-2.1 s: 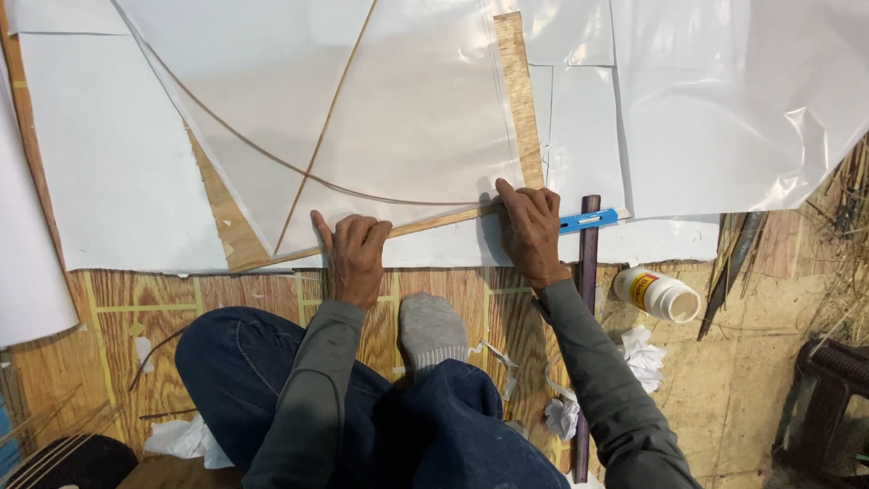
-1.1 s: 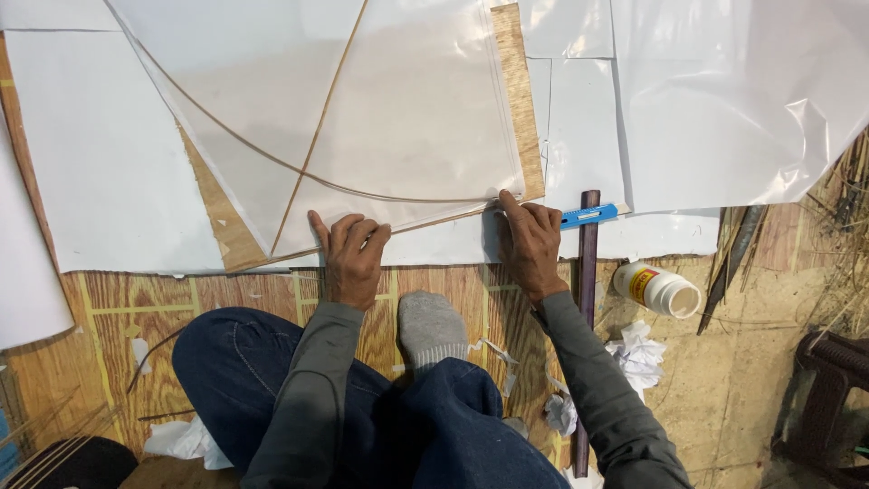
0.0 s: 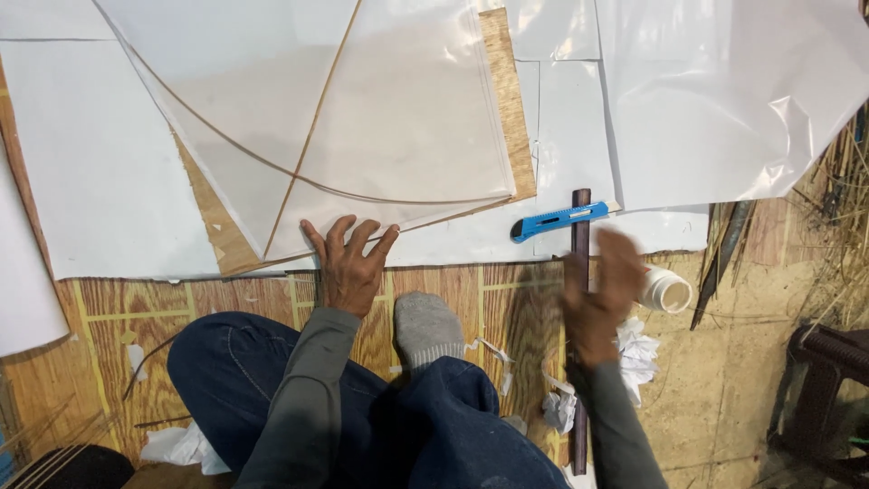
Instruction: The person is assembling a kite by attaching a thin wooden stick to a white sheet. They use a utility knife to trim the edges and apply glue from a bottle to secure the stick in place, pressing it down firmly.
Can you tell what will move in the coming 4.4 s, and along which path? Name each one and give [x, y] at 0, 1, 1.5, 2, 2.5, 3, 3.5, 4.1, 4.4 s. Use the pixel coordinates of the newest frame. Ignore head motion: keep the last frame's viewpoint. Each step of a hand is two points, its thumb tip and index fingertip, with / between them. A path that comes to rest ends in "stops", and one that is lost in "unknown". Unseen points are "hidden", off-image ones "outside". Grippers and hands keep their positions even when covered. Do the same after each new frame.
left hand: [379, 247]/[395, 229] [400, 242]/[395, 227] [427, 217]/[430, 204] [431, 213]/[425, 211] [429, 215]/[427, 208] [432, 215]/[429, 210] [428, 214]/[427, 208] stops
right hand: [570, 246]/[592, 226] [636, 303]/[650, 295] [632, 293]/[648, 291] [631, 293]/[651, 300] [566, 254]/[588, 235] [508, 227]/[510, 194] [512, 225]/[508, 199] [431, 247]/[444, 211] [486, 227]/[501, 195]

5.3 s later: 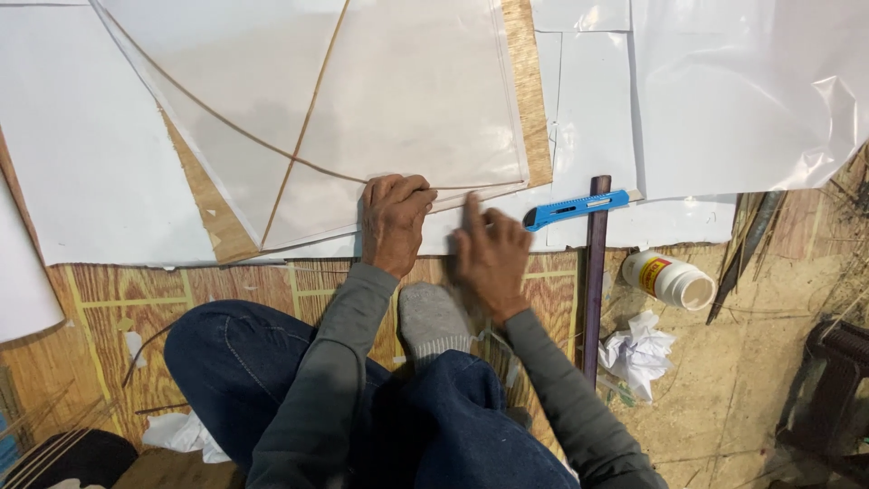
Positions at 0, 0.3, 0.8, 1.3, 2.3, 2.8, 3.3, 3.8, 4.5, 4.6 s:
left hand: [431, 197]/[437, 195] [430, 200]/[435, 199] [425, 200]/[436, 197] [415, 205]/[437, 199] [407, 207]/[434, 200] [408, 208]/[431, 200] [409, 208]/[432, 203] [408, 208]/[430, 200] [397, 208]/[412, 190] [367, 208]/[381, 185]
right hand: [456, 231]/[470, 195] [502, 219]/[520, 186] [503, 214]/[517, 183] [451, 233]/[458, 200] [414, 246]/[427, 208] [505, 219]/[514, 184] [511, 213]/[521, 184] [405, 253]/[407, 219] [689, 293]/[711, 290] [667, 300]/[693, 299]

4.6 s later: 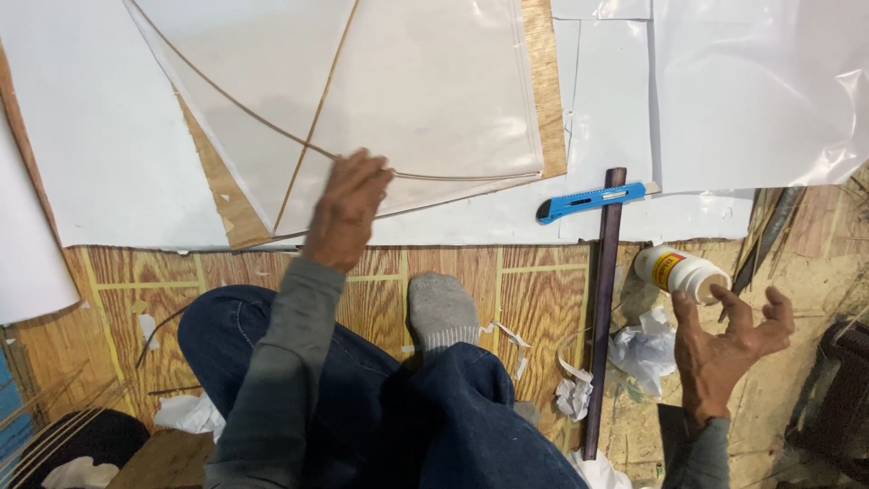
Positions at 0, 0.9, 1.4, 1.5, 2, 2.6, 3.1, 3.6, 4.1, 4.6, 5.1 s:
left hand: [381, 196]/[395, 172] [360, 219]/[347, 158] [362, 216]/[351, 161] [361, 214]/[351, 160] [340, 200]/[351, 160] stops
right hand: [683, 294]/[709, 294] [670, 278]/[691, 295] [425, 258]/[445, 205] [408, 257]/[423, 203] [349, 272]/[345, 220] [391, 255]/[415, 208] [356, 267]/[370, 217] [347, 266]/[352, 218] [443, 238]/[470, 196] [338, 272]/[341, 224] [431, 238]/[449, 193]

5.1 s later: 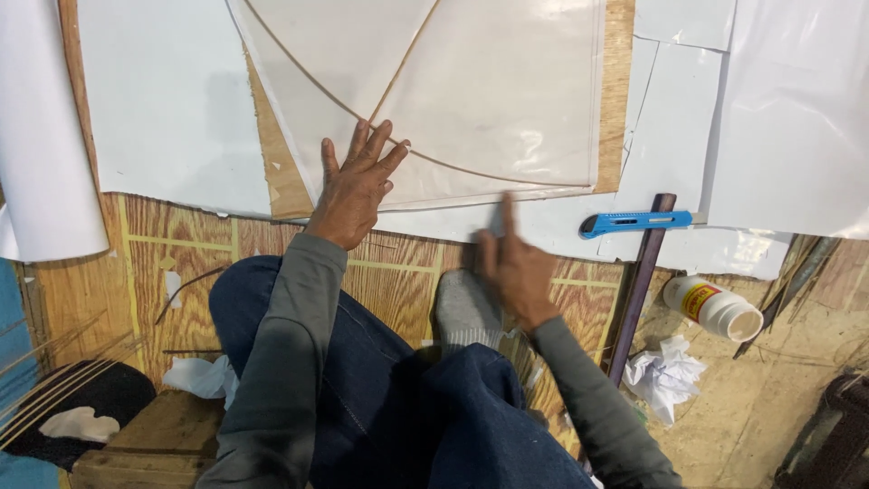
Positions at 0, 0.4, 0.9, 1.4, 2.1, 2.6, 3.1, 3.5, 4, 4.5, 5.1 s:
left hand: [389, 183]/[409, 148] [389, 184]/[409, 147] [389, 185]/[410, 148] [387, 182]/[409, 147] [325, 187]/[350, 145] [327, 182]/[343, 141] [319, 196]/[331, 163] [319, 196]/[322, 151] [316, 190]/[296, 124] stops
right hand: [480, 235]/[505, 193] [446, 242]/[479, 198] [385, 253]/[407, 202] [622, 283]/[655, 256] [701, 312]/[775, 303] [704, 308]/[712, 320] [475, 244]/[460, 220] [345, 217]/[333, 215] [333, 233]/[316, 215] [334, 231]/[328, 220] [342, 240]/[344, 214]

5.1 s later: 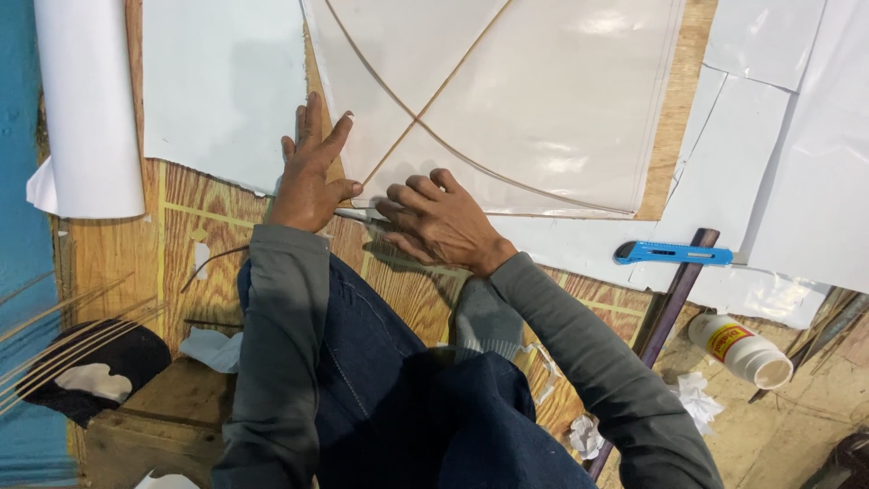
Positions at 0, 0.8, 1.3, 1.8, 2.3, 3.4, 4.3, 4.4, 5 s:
right hand: [385, 237]/[388, 211] [425, 245]/[423, 211] [450, 246]/[447, 210] [432, 242]/[417, 200] [464, 252]/[441, 211] [497, 247]/[492, 214] [499, 238]/[500, 198] [471, 244]/[474, 201] [416, 246]/[420, 206]

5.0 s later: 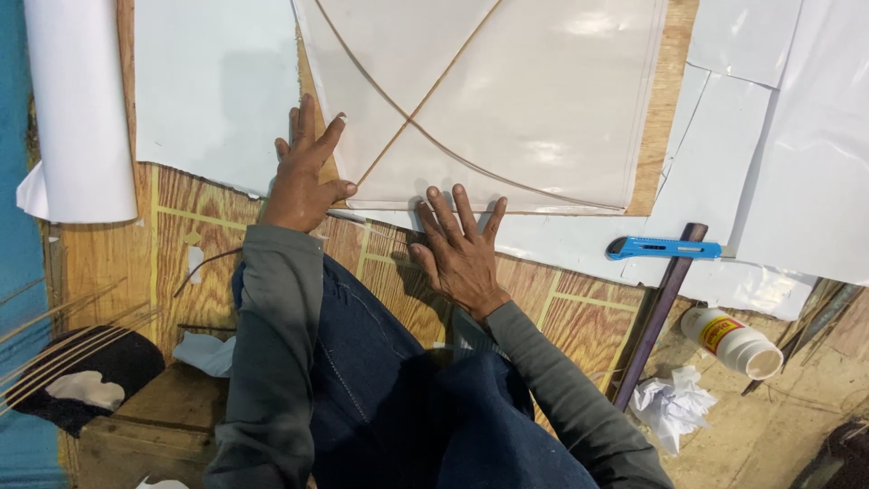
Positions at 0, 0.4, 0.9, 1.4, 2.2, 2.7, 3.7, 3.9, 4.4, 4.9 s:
left hand: [353, 184]/[343, 118] [353, 184]/[343, 119] [355, 182]/[341, 116] [351, 185]/[343, 120] [352, 175]/[345, 124] [514, 226]/[528, 200] [522, 207]/[524, 201] [522, 206]/[524, 201] [520, 205]/[521, 199] [515, 205]/[521, 198]
right hand: [412, 245]/[415, 205] [394, 249]/[391, 210] [364, 246]/[360, 211] [346, 242]/[342, 204] [593, 244]/[617, 210] [592, 235]/[643, 203] [598, 225]/[655, 198] [611, 216]/[661, 190] [629, 211]/[655, 189] [631, 204]/[665, 183]

